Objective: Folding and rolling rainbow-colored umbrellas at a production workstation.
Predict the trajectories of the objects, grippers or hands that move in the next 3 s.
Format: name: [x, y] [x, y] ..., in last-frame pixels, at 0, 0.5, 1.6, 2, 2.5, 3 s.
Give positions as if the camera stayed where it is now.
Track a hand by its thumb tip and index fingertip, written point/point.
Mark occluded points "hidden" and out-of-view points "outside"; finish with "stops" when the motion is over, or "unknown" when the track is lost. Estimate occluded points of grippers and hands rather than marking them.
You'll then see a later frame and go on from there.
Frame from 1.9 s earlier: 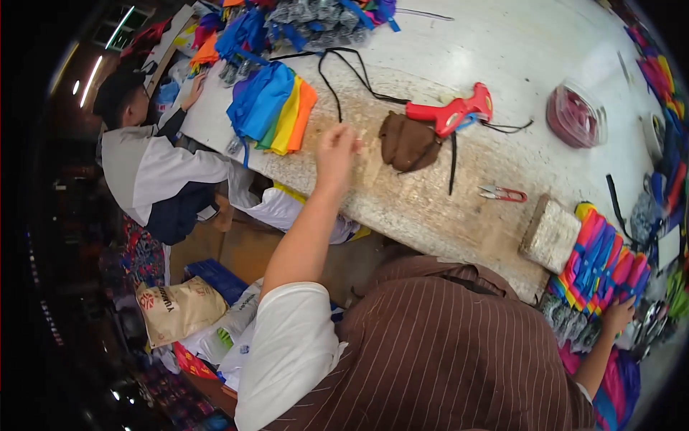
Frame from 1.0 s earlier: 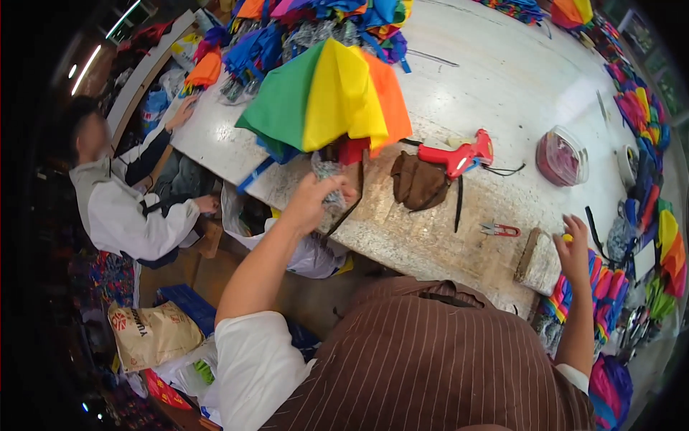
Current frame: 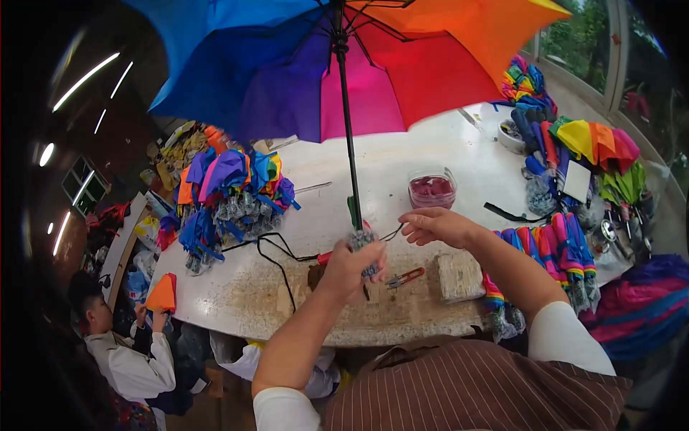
rainbow folding umbrella with white lettering: [342, 70] [354, 76] [367, 160] [324, 233] [289, 317] [292, 299]
left hand: [380, 243]/[377, 248] [366, 350]/[357, 351] [294, 282]/[288, 263] [287, 329]/[283, 308] [274, 335]/[274, 320] [261, 311]/[271, 298]
right hand: [412, 214]/[402, 220] [389, 38]/[368, 54] [317, 237]/[308, 244] [335, 250]/[318, 264] [315, 341]/[311, 366] [377, 289]/[348, 317]

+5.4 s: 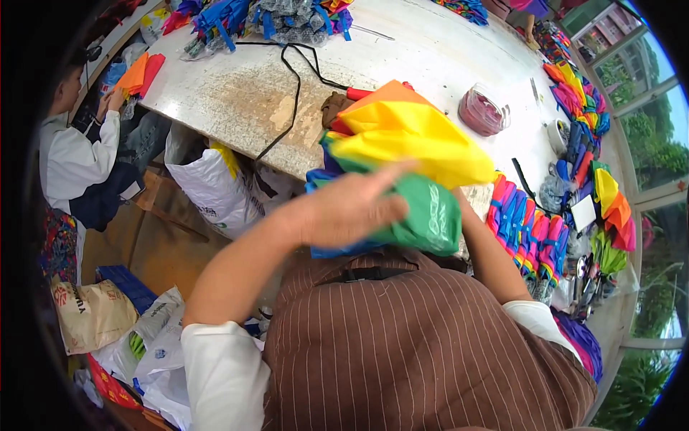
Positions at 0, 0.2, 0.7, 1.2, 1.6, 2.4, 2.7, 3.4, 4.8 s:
rainbow folding umbrella with white lettering: [398, 172] [411, 172] [393, 178] [399, 182] [406, 183] [431, 152] [428, 146] [417, 172] [435, 153]
left hand: [406, 211]/[399, 154] [286, 100]/[329, 105] [355, 127]/[340, 160] [392, 97]/[394, 133] [368, 126]/[362, 92] [394, 144]/[390, 97] [352, 200]/[342, 199] [365, 140]/[356, 156] [391, 273]/[393, 266]
right hand: [425, 186]/[422, 172] [434, 184]/[436, 158] [434, 180]/[438, 167] [441, 180]/[444, 165] [459, 170]/[464, 162] [493, 134]/[491, 131] [487, 142]/[487, 137] [476, 161]/[473, 156] [479, 154]/[474, 144]

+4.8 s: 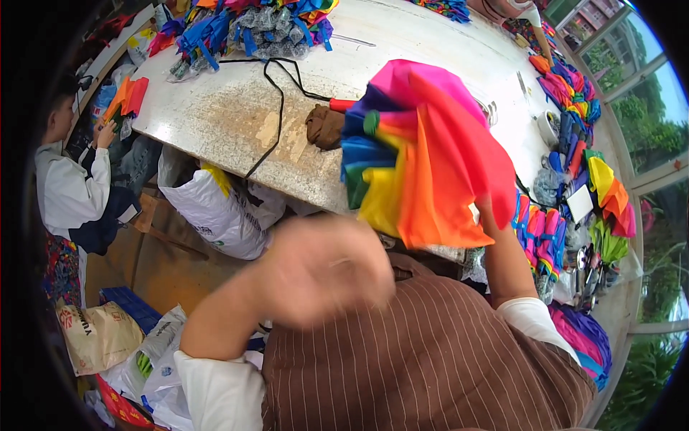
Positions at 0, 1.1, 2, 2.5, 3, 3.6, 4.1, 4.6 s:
rainbow folding umbrella with white lettering: [422, 156] [436, 190] [440, 195] [438, 204] [436, 186] [423, 171] [410, 176] [316, 152]
left hand: [365, 292]/[368, 283] [341, 116]/[348, 94] [393, 176]/[397, 162] [424, 199]/[407, 196] [356, 129]/[358, 121] [335, 153]/[334, 152] [286, 129]/[284, 125] [278, 124]/[309, 98]
right hand: [467, 154]/[461, 144] [460, 148]/[440, 147] [479, 202]/[440, 200] [467, 216]/[434, 222] [466, 222]/[440, 240] [436, 234]/[438, 245] [435, 232]/[442, 243] [338, 223]/[326, 201]

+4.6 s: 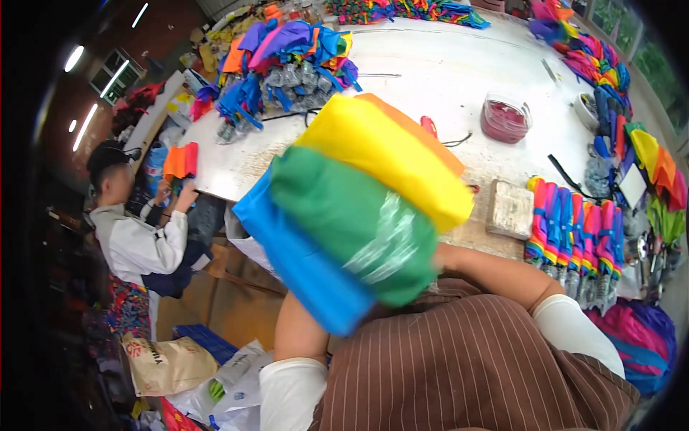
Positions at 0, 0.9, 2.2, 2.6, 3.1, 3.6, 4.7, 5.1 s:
rainbow folding umbrella with white lettering: [355, 205] [360, 237] [354, 262] [377, 278] [385, 295] [394, 298] [399, 294] [404, 292]
left hand: [314, 192]/[335, 163] [280, 197]/[296, 169] [341, 258]/[318, 239] [368, 291]/[350, 271] [370, 309]/[362, 292] [382, 313]/[375, 288] [396, 316]/[386, 295] [402, 323]/[394, 305]
right hand: [388, 262]/[376, 243] [426, 286]/[418, 283] [418, 251]/[437, 237] [465, 196]/[465, 203] [441, 318]/[438, 319] [430, 291]/[415, 289] [433, 300]/[412, 301] [438, 289]/[430, 280]

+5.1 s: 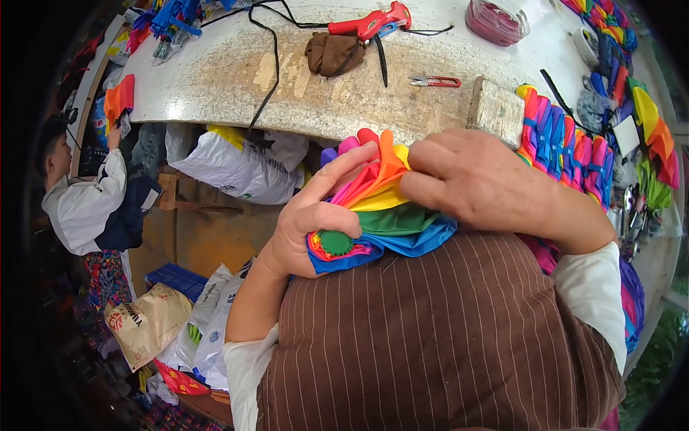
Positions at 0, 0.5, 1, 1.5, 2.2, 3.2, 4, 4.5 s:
rainbow folding umbrella with white lettering: [375, 203] [378, 138] [378, 120] [347, 103] [342, 156] [387, 220] stops
left hand: [372, 249]/[360, 222] [351, 143]/[291, 75] [336, 34]/outside [301, 37]/[269, 5] [288, 125]/[258, 69] [386, 252]/[390, 219] [397, 268]/[393, 241] [386, 263]/[382, 234]
right hand: [424, 198]/[412, 184] outside [391, 149]/[317, 128] [430, 147]/[416, 52] [427, 165]/[414, 140] [429, 198]/[427, 183] [426, 214]/[409, 212] [446, 219]/[428, 197]

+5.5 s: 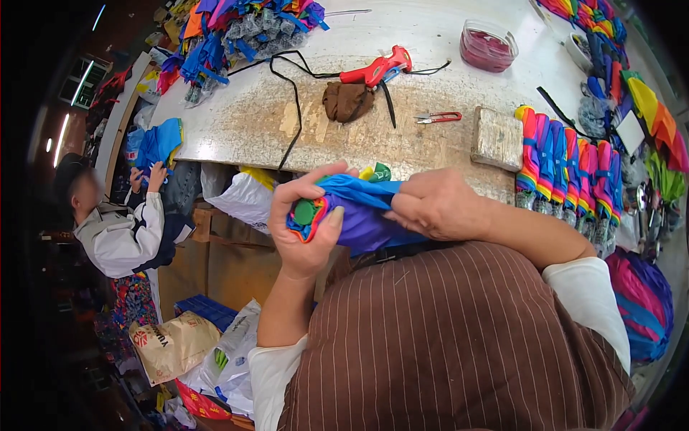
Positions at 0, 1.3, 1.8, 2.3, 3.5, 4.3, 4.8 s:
rainbow folding umbrella with white lettering: [355, 210] [394, 123] [332, 143] [353, 105] [377, 139] [436, 134] [599, 171]
left hand: [346, 213]/[321, 192] [340, 66]/[297, 39] [317, 109]/[312, 86] [348, 84]/[328, 51] [345, 96]/[344, 97] [383, 49]/[388, 40] [397, 101]/[406, 107]
right hand: [394, 226]/[414, 214] [399, 165]/[389, 119] [394, 148]/[393, 127] [393, 140]/[404, 160] [411, 140]/[408, 134] [429, 168]/[429, 125] [584, 174]/[601, 171]

